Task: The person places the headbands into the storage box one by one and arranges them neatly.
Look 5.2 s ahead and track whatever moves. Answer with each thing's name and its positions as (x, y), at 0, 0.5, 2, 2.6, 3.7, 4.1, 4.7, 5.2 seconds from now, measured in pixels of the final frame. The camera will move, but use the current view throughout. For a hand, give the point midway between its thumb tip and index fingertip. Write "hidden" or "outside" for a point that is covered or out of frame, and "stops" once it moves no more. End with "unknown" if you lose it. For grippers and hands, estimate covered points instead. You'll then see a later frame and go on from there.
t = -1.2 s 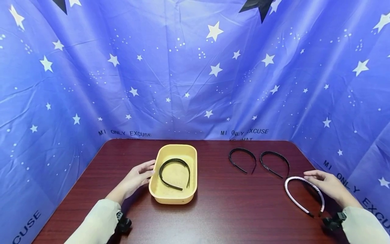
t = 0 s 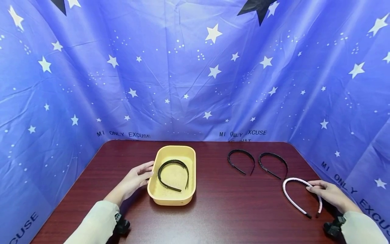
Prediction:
pale pink headband: (302, 195) (301, 194) hidden (288, 187) (262, 179) (254, 176) (243, 174) (232, 171)

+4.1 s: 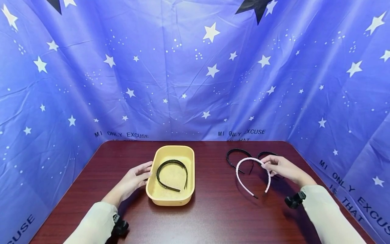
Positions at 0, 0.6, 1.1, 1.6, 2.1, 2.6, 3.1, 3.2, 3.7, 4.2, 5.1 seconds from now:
pale pink headband: (253, 176) (242, 173) (231, 171) (220, 168) (207, 166) (195, 168) (183, 169) (181, 170) (175, 170) (172, 171) (171, 173)
right hand: (265, 166) (254, 163) (242, 161) (232, 159) (218, 156) (205, 157) (194, 157) (192, 157) (185, 157) (182, 157) (180, 159)

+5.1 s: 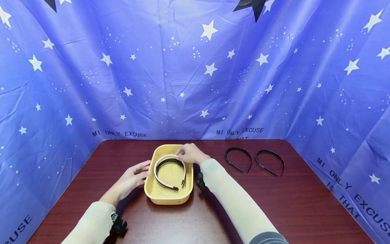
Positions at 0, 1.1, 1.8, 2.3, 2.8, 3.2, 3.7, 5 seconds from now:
right hand: (179, 158) (179, 158) (179, 154) (180, 152) (196, 148) (211, 148) (231, 148) (251, 152)

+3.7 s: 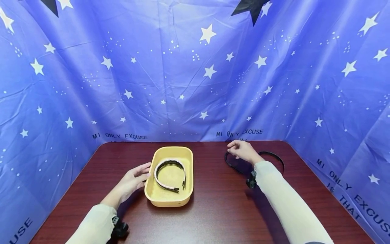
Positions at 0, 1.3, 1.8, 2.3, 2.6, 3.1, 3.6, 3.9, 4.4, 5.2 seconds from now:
black toothed headband: (238, 161) (238, 161) (238, 161) (238, 161) (238, 161) (238, 160) (235, 162) (232, 161) (220, 159) (205, 158)
right hand: (231, 149) (251, 154) (250, 155) (251, 154) (250, 152) (250, 151) (247, 152) (243, 151) (232, 148) (217, 147)

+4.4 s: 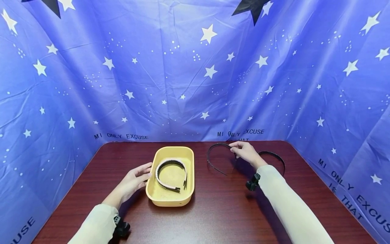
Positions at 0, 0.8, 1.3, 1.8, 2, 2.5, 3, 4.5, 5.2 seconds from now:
black toothed headband: (221, 159) (206, 158) (194, 163) (185, 165) (180, 167) (173, 169) (172, 171) stops
right hand: (233, 148) (218, 147) (205, 151) (196, 154) (191, 154) (185, 157) (184, 158) stops

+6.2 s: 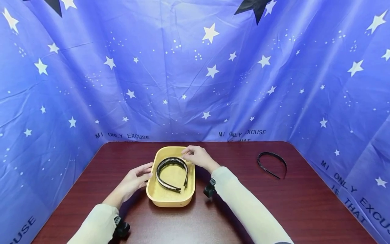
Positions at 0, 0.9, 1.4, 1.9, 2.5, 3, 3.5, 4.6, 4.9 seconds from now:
right hand: (185, 157) (208, 151) (231, 151) (252, 150) (276, 153) (287, 156) (287, 157) (285, 160) (285, 162)

